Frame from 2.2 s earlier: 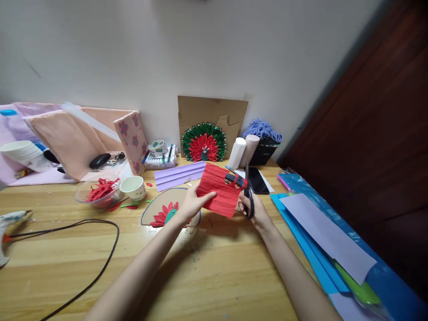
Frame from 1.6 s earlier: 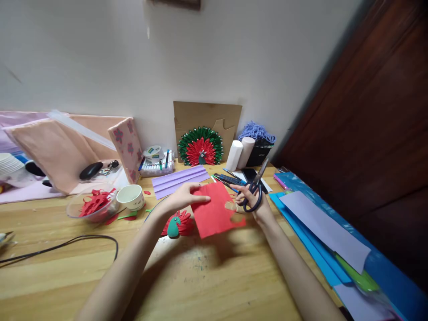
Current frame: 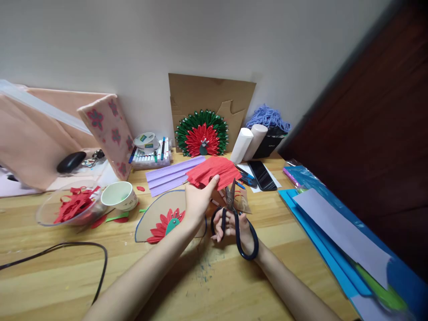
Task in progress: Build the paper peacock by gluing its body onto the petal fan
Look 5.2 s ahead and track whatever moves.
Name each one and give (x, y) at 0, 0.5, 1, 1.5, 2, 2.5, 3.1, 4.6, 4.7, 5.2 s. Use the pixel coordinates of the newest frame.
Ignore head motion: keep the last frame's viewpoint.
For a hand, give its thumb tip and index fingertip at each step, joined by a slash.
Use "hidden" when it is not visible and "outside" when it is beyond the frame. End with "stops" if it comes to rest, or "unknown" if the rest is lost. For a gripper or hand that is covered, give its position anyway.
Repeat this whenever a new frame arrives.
black-handled scissors: (232, 217) (234, 214) (233, 215) (230, 215) (231, 214) (231, 214) (232, 213) (228, 223) (228, 223) (226, 232)
red crepe paper sheet: (214, 172) (219, 179) (216, 181) (220, 181) (222, 184) (221, 183) (224, 187) (216, 189) (216, 189) (215, 197)
left hand: (219, 175)/(215, 176) (224, 180)/(220, 183) (220, 178)/(216, 180) (220, 177)/(215, 177) (223, 180)/(218, 179) (219, 178)/(218, 178) (223, 183)/(223, 183) (220, 179)/(209, 193) (220, 180)/(210, 193) (216, 192)/(202, 202)
right hand: (243, 213)/(214, 221) (249, 209)/(218, 218) (241, 214)/(225, 223) (235, 220)/(222, 227) (234, 215)/(222, 225) (225, 214)/(223, 221) (235, 212)/(222, 223) (236, 222)/(222, 236) (234, 223)/(223, 237) (234, 233)/(226, 248)

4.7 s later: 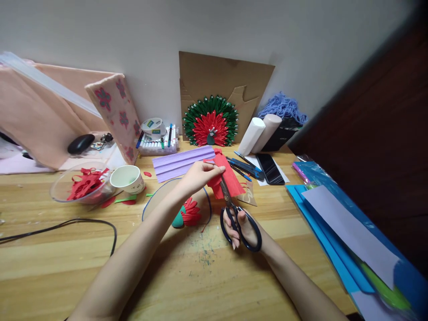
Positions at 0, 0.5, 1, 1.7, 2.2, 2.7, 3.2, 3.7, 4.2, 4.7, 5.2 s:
black-handled scissors: (233, 212) (232, 220) (242, 206) (240, 208) (240, 208) (240, 207) (239, 207) (237, 208) (236, 208) (237, 207) (243, 198)
red crepe paper sheet: (223, 178) (222, 186) (232, 170) (236, 175) (241, 178) (234, 180) (237, 184) (231, 183) (232, 193) (241, 179) (241, 179)
left hand: (228, 168)/(217, 182) (224, 181)/(209, 190) (230, 170)/(221, 184) (233, 173)/(227, 180) (233, 173)/(227, 180) (231, 169)/(226, 177) (234, 174)/(228, 179) (233, 173)/(228, 178) (229, 176)/(225, 180) (229, 175)/(228, 178) (235, 175)/(229, 178)
right hand: (241, 212)/(227, 225) (240, 222)/(230, 235) (253, 202)/(235, 217) (257, 206)/(232, 220) (253, 208)/(231, 219) (248, 211)/(232, 219) (242, 208)/(231, 218) (239, 210)/(228, 219) (232, 210)/(228, 218) (237, 210)/(229, 218) (240, 196)/(234, 206)

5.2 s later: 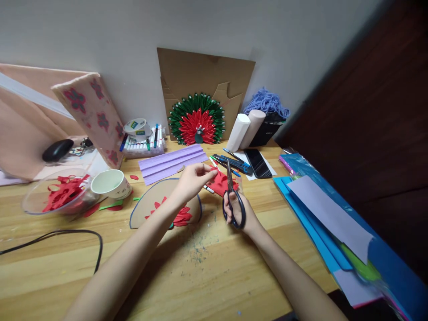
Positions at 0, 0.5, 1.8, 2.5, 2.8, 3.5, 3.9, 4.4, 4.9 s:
black-handled scissors: (231, 193) (235, 193) (227, 202) (240, 191) (255, 187) (229, 203) stops
small red paper petal: (215, 169) (220, 178) (218, 173) (223, 178) (232, 185) (223, 171) stops
left hand: (221, 172)/(216, 175) (228, 179)/(222, 174) (221, 172)/(217, 168) (228, 177)/(224, 178) (236, 187)/(231, 185) (225, 170)/(222, 175) stops
right hand: (228, 192)/(224, 203) (242, 186)/(223, 201) (230, 205)/(219, 210) (229, 187)/(225, 196) (235, 185)/(235, 186) (234, 197)/(215, 209) (231, 203)/(216, 214) (230, 206)/(218, 214) (226, 204)/(217, 211)

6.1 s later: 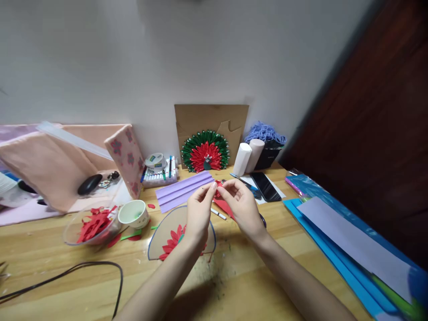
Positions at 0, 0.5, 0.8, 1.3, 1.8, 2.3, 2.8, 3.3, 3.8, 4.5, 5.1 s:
small red paper petal: (217, 185) (205, 188) (206, 186) (209, 186) (210, 186) (206, 184) (209, 188) (209, 188) (210, 190) (210, 191) (208, 193)
left hand: (218, 184)/(221, 183) (205, 189)/(208, 183) (204, 187)/(209, 185) (204, 190)/(211, 183) (206, 193)/(215, 181) (199, 189)/(206, 180) (205, 194)/(211, 184) (204, 193)/(210, 187) (202, 194)/(209, 191) (206, 198)/(212, 192) (208, 197)/(211, 189)
right hand: (218, 188)/(221, 189) (207, 187)/(206, 186) (211, 187)/(208, 184) (219, 187)/(213, 184) (217, 188)/(213, 182) (219, 187)/(215, 181) (217, 191)/(210, 186) (217, 191)/(212, 188) (218, 192)/(215, 191) (217, 195)/(210, 192) (217, 197)/(209, 194)

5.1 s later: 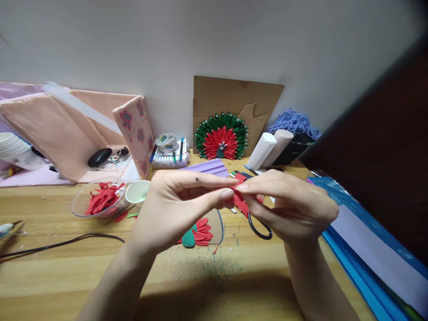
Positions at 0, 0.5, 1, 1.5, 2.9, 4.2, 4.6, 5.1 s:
small red paper petal: (235, 188) (230, 192) (233, 188) (235, 185) (232, 188) (239, 191) (238, 194) (242, 194)
left hand: (235, 193)/(240, 184) (231, 187)/(234, 195) (231, 191)/(233, 188) (228, 197)/(236, 188) (227, 193)/(233, 193) (238, 194)/(243, 194) (239, 195)/(242, 201) (235, 203)/(242, 200)
right hand: (243, 194)/(238, 191) (242, 192)/(237, 189) (234, 193)/(233, 176) (236, 189)/(238, 185) (247, 175)/(241, 178) (244, 194)/(243, 189) (244, 205)/(241, 197) (243, 195)/(244, 192)

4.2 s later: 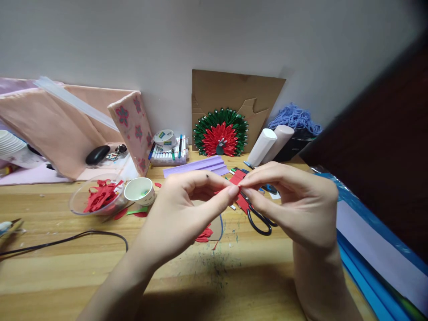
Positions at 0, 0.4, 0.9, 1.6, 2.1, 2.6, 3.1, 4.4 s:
left hand: (238, 190)/(242, 191) (239, 191)/(241, 197) (234, 200)/(241, 197) (233, 200)/(240, 196) (235, 202)/(241, 199) (214, 177)/(222, 190) (243, 188)/(247, 198) (246, 195)/(252, 184)
right hand: (244, 191)/(242, 185) (243, 201)/(240, 194) (242, 191)/(244, 189) (244, 194)/(243, 189) (248, 197)/(247, 195) (260, 192)/(260, 189) (249, 202)/(242, 206) (247, 191)/(243, 189)

